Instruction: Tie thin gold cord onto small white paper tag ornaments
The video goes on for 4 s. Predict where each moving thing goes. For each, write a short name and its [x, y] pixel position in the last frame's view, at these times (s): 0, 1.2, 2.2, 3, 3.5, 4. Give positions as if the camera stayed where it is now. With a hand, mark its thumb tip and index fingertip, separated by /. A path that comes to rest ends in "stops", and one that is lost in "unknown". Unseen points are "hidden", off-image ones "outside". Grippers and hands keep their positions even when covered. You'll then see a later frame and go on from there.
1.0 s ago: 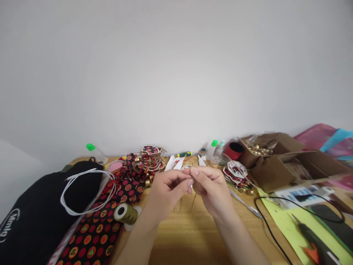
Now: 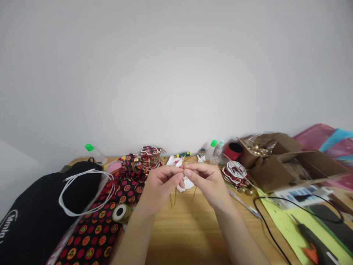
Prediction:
thin gold cord: [184, 172] [194, 175] [183, 182] [185, 181] [186, 181] [189, 179]
left hand: [184, 174]/[187, 181] [195, 182]/[194, 195] [183, 169]/[191, 173] [182, 169]/[194, 173] [182, 169]/[190, 170] [187, 178]/[189, 171]
right hand: [183, 171]/[181, 170] [195, 161]/[196, 171] [181, 177]/[186, 187] [185, 174]/[188, 184] [186, 172]/[190, 183] [191, 173]/[193, 182]

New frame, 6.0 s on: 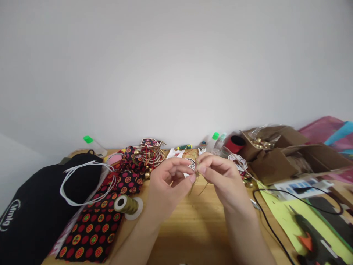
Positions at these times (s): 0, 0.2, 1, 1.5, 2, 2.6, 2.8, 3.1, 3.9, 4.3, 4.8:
left hand: [195, 174]/[191, 165] [196, 175]/[192, 165] [199, 183]/[195, 168] [199, 181]/[195, 173] [197, 177]/[196, 174] [197, 176]/[201, 176] [197, 176]/[204, 180] [195, 176]/[203, 180] [189, 172]/[197, 172] [189, 172]/[195, 174] [194, 171]/[196, 177]

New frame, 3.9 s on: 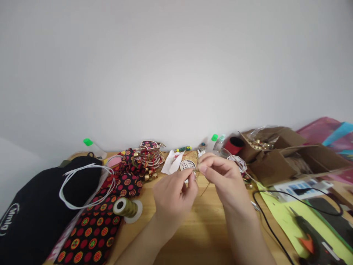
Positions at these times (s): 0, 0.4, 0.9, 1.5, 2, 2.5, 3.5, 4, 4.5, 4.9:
thin gold cord: [197, 172] [196, 174] [197, 173] [197, 173] [197, 171] [201, 171] [188, 172] [182, 181] [178, 183] [178, 184]
left hand: [188, 174]/[196, 174] [188, 173]/[194, 175] [193, 173]/[195, 179] [194, 173]/[200, 186] [197, 173]/[203, 188] [204, 181]/[209, 195] [187, 171]/[196, 178] [183, 169]/[190, 177] [182, 167]/[187, 177] [182, 168]/[187, 179]
right hand: [198, 166]/[201, 172] [197, 168]/[201, 176] [198, 166]/[201, 173] [198, 164]/[201, 171] [199, 164]/[201, 169] [200, 159]/[200, 166] [181, 175]/[185, 187] [178, 179]/[178, 186] [179, 181]/[184, 192] [179, 183]/[184, 192]

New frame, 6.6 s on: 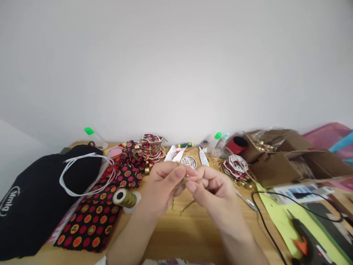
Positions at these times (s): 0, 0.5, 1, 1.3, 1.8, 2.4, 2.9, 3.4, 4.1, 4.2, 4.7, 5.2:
thin gold cord: [185, 179] [194, 170] [189, 167] [186, 166] [178, 157] [180, 170] [182, 161] [189, 166] [191, 167] [193, 167] [197, 166] [198, 167]
left hand: [186, 166]/[196, 178] [200, 173]/[204, 170] [192, 166]/[197, 176] [186, 161]/[189, 175] [183, 157]/[184, 163] [183, 156]/[186, 159] [186, 162]/[184, 177] [189, 166]/[192, 178] [190, 168]/[192, 181] [192, 168]/[193, 182] [197, 168]/[198, 181] [199, 168]/[197, 182]
right hand: [188, 180]/[194, 190] [196, 171]/[195, 175] [192, 172]/[189, 175] [193, 168]/[187, 167] [200, 162]/[195, 157] [182, 190]/[184, 205] [193, 170]/[194, 157] [187, 166]/[185, 163] [191, 164]/[184, 165] [194, 163]/[186, 166] [198, 163]/[192, 167] [198, 164]/[191, 169]

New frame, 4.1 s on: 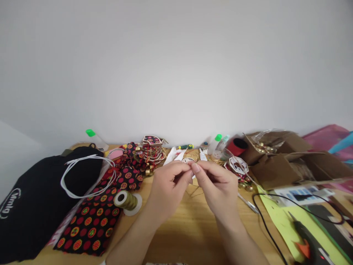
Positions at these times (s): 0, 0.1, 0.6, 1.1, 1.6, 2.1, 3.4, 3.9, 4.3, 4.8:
thin gold cord: [192, 169] [194, 169] [198, 168] [199, 168] [197, 167] [200, 169] [200, 172] [195, 166] [192, 164] [191, 167]
left hand: [192, 169]/[193, 183] [193, 170]/[194, 184] [198, 170]/[200, 182] [201, 170]/[198, 184] [198, 168]/[196, 182] [199, 171]/[202, 182] [200, 177]/[200, 189] [194, 169]/[197, 176] [192, 166]/[195, 174] [196, 166]/[194, 178]
right hand: [193, 166]/[185, 167] [195, 165]/[187, 167] [199, 165]/[193, 169] [200, 166]/[193, 171] [196, 166]/[193, 169] [200, 163]/[197, 173] [202, 165]/[194, 173] [193, 167]/[191, 165] [193, 165]/[188, 163] [197, 169]/[187, 166]

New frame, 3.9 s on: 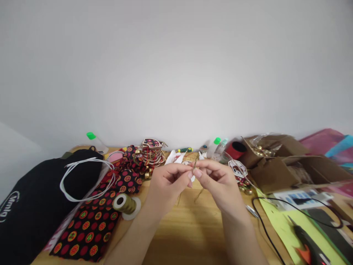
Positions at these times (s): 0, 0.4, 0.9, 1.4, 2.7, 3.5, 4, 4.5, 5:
thin gold cord: [194, 169] [191, 167] [190, 170] [197, 172] [202, 179] [187, 180] [182, 180] stops
left hand: [192, 172]/[196, 178] [191, 169]/[194, 177] [195, 169]/[193, 180] [196, 168]/[194, 179] [195, 178]/[188, 189] [189, 168]/[192, 187] [187, 165]/[192, 172] stops
right hand: [192, 170]/[190, 168] [192, 168]/[187, 166] [196, 172]/[186, 169] [199, 168]/[197, 178] [204, 161]/[202, 169] [185, 174]/[186, 187] [183, 176]/[183, 186] stops

